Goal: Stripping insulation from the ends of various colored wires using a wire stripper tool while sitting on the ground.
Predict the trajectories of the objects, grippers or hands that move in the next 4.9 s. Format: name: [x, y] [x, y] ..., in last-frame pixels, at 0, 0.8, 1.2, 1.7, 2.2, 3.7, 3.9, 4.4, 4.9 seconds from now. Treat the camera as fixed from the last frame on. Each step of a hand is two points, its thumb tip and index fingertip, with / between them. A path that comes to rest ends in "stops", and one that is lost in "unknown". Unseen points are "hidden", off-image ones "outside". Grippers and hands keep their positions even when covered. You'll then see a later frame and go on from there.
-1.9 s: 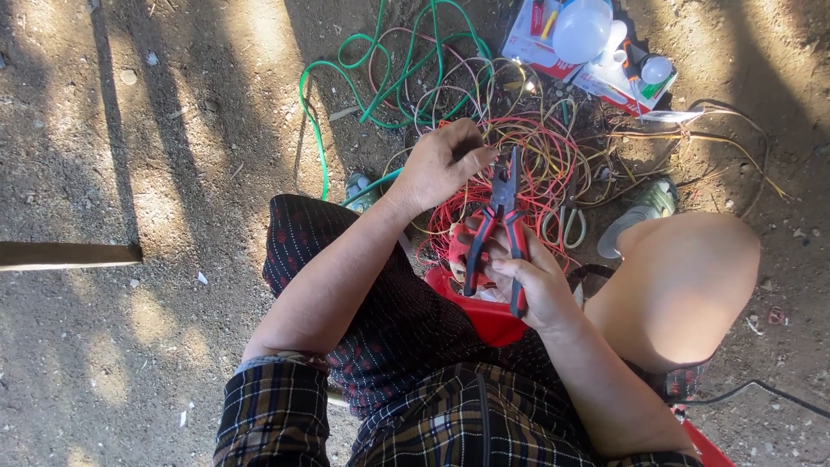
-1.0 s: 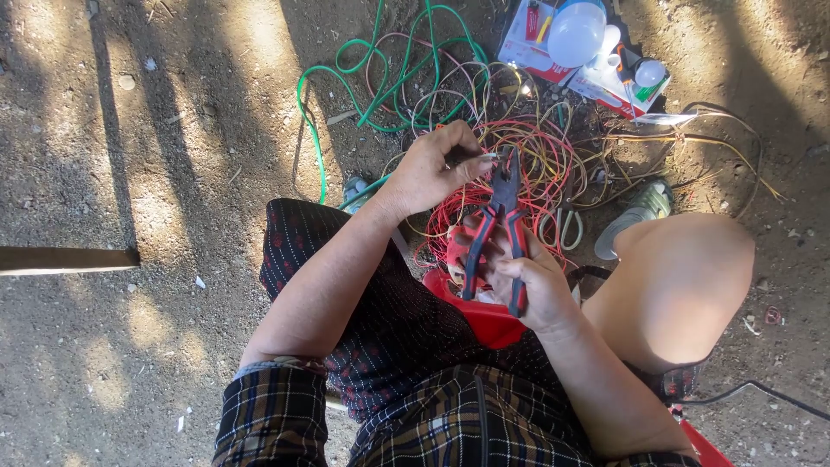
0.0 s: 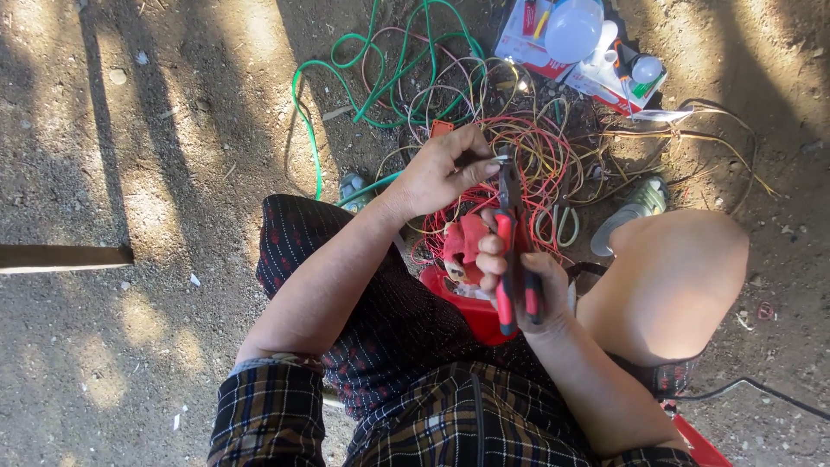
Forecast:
red and black pliers: [511, 221] [498, 214] [496, 218] [494, 260] [500, 252] [494, 246] stops
green cable: [379, 90] [380, 91] [381, 91] [380, 75] [390, 98] [384, 97] [383, 97] [384, 97] [397, 84]
left hand: [493, 168]/[484, 161] [490, 153]/[480, 146] [466, 121]/[460, 124] [401, 106]/[397, 102] [405, 155]/[402, 158] [386, 180]/[384, 186] [388, 181]/[386, 187] [421, 163]/[409, 160] [466, 130]/[465, 124]
right hand: [523, 256]/[495, 226] [503, 265]/[480, 211] [498, 267]/[471, 213] [500, 290]/[480, 266] [493, 285]/[488, 260] [489, 273]/[489, 251] [488, 274]/[490, 253] [488, 274]/[491, 255] [486, 278]/[482, 252]

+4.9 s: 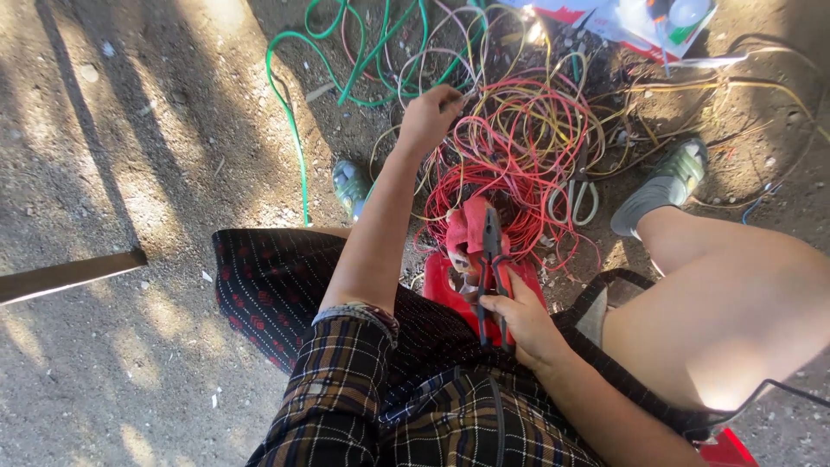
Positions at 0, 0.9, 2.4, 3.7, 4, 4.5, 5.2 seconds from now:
red and black pliers: [493, 262] [495, 237] [468, 259] [468, 271] stops
green cable: [366, 61] [321, 111] [321, 103] [320, 93] [319, 95] [318, 100] [311, 104]
left hand: [457, 108]/[456, 99] [444, 194]/[460, 191] [444, 204]/[451, 197] [438, 209]/[455, 202] [433, 210]/[452, 204] [435, 209]/[447, 212] [436, 209]/[440, 216]
right hand: [486, 302]/[482, 265] [487, 293]/[496, 237] [464, 319]/[460, 253] [483, 330]/[456, 274] [471, 338]/[446, 266] [477, 340]/[442, 260] [476, 340]/[445, 257]

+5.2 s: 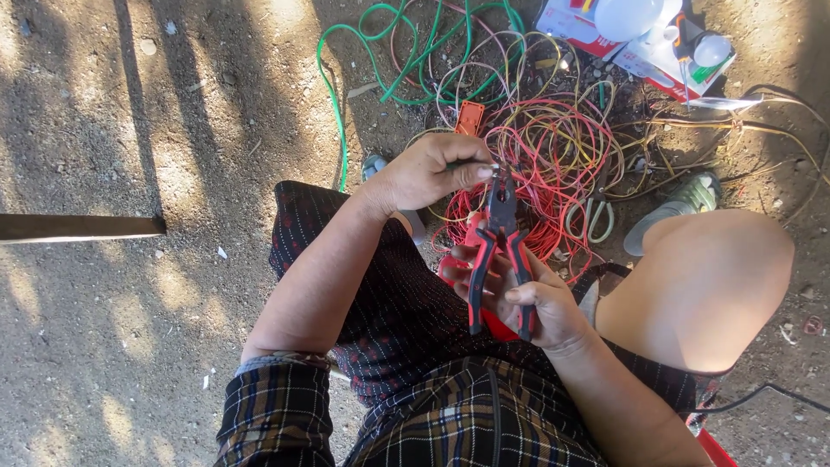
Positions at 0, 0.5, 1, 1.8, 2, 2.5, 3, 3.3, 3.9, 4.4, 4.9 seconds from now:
red and black pliers: [501, 233] [501, 232] [510, 225] [497, 238] [496, 238] [496, 246] [495, 238] [495, 236] [498, 237] [507, 230] [515, 225]
left hand: [489, 172]/[489, 181] [487, 170]/[486, 180] [488, 170]/[483, 178] [484, 179]/[478, 183] [485, 181]/[479, 185] [484, 184]/[480, 187] [475, 156]/[482, 165] [480, 161]/[486, 166] [488, 180]/[493, 168] [493, 183]/[491, 174] [494, 173]/[498, 180]
right hand: [507, 295]/[487, 220] [506, 296]/[488, 224] [503, 278]/[508, 219] [500, 299]/[489, 234] [501, 301]/[487, 237] [499, 294]/[488, 251] [496, 300]/[484, 237] [494, 300]/[482, 233] [496, 305]/[484, 230] [500, 276]/[501, 223] [503, 280]/[509, 217]

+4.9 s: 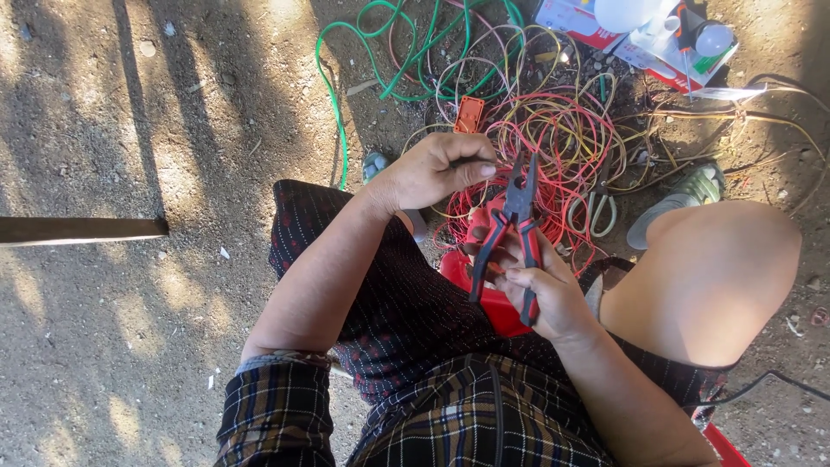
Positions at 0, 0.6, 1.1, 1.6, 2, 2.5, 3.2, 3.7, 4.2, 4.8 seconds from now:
red and black pliers: [515, 221] [507, 224] [502, 223] [505, 237] [504, 213] [496, 204] [494, 194] [489, 191] stops
left hand: [493, 169]/[497, 176] [494, 175]/[496, 176] [500, 168]/[500, 174] [503, 169]/[499, 180] [491, 150]/[493, 170] [493, 142]/[498, 161] [478, 131]/[488, 153] [471, 147]/[477, 137] [476, 142]/[480, 129] [472, 135]/[477, 124]
right hand: [503, 276]/[509, 213] [497, 274]/[499, 217] [494, 272]/[494, 225] [504, 280]/[503, 237] [485, 257]/[493, 203] [479, 224]/[505, 179] [484, 206]/[505, 164] [477, 214]/[482, 179] [477, 211]/[497, 164] [471, 223]/[484, 177]

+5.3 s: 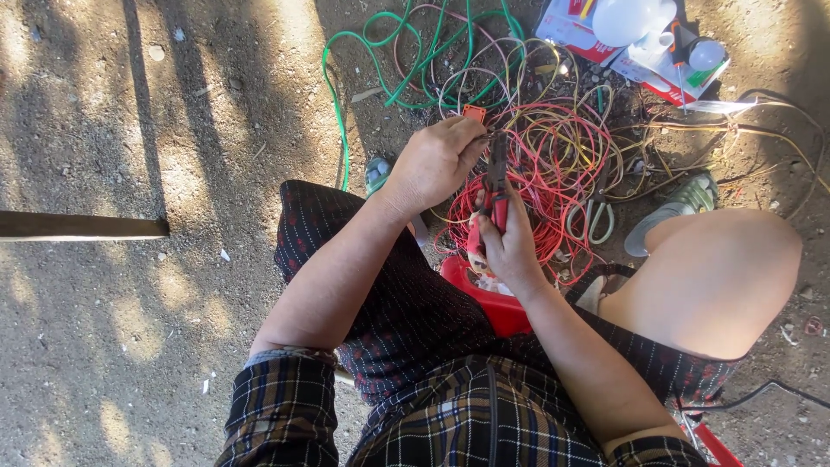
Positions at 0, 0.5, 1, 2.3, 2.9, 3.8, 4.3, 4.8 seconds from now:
left hand: [482, 140]/[486, 135] [477, 140]/[483, 135] [482, 148]/[489, 143] [482, 147]/[488, 145] [479, 151]/[487, 142] [476, 155]/[481, 148] [466, 141]/[483, 138] [467, 151]/[476, 152]
right hand: [480, 217]/[495, 175] [486, 220]/[497, 182] [482, 235]/[491, 194] [489, 224]/[500, 177] [486, 222]/[494, 182] [498, 217]/[511, 171] [500, 217]/[506, 174] [492, 220]/[502, 183]

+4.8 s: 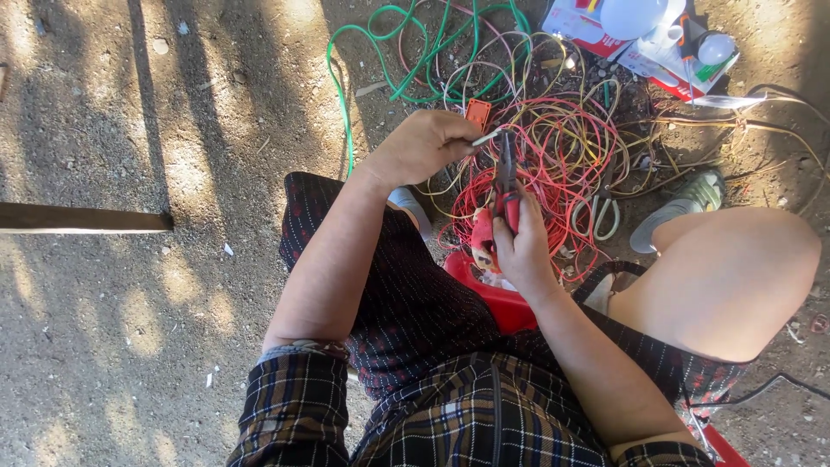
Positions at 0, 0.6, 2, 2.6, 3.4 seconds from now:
red and black pliers: [507, 192] [515, 193] [527, 181] [607, 212] [530, 206]
green cable: [414, 67] [417, 71] [414, 73] [421, 76] [441, 58]
left hand: [470, 147]/[479, 148] [482, 155]/[485, 151] [484, 137]/[487, 129] [474, 123]/[471, 114] [479, 140]/[478, 130]
right hand: [494, 217]/[505, 179] [501, 215]/[513, 176] [508, 214]/[521, 176] [597, 219]/[600, 209] [546, 218]/[549, 208]

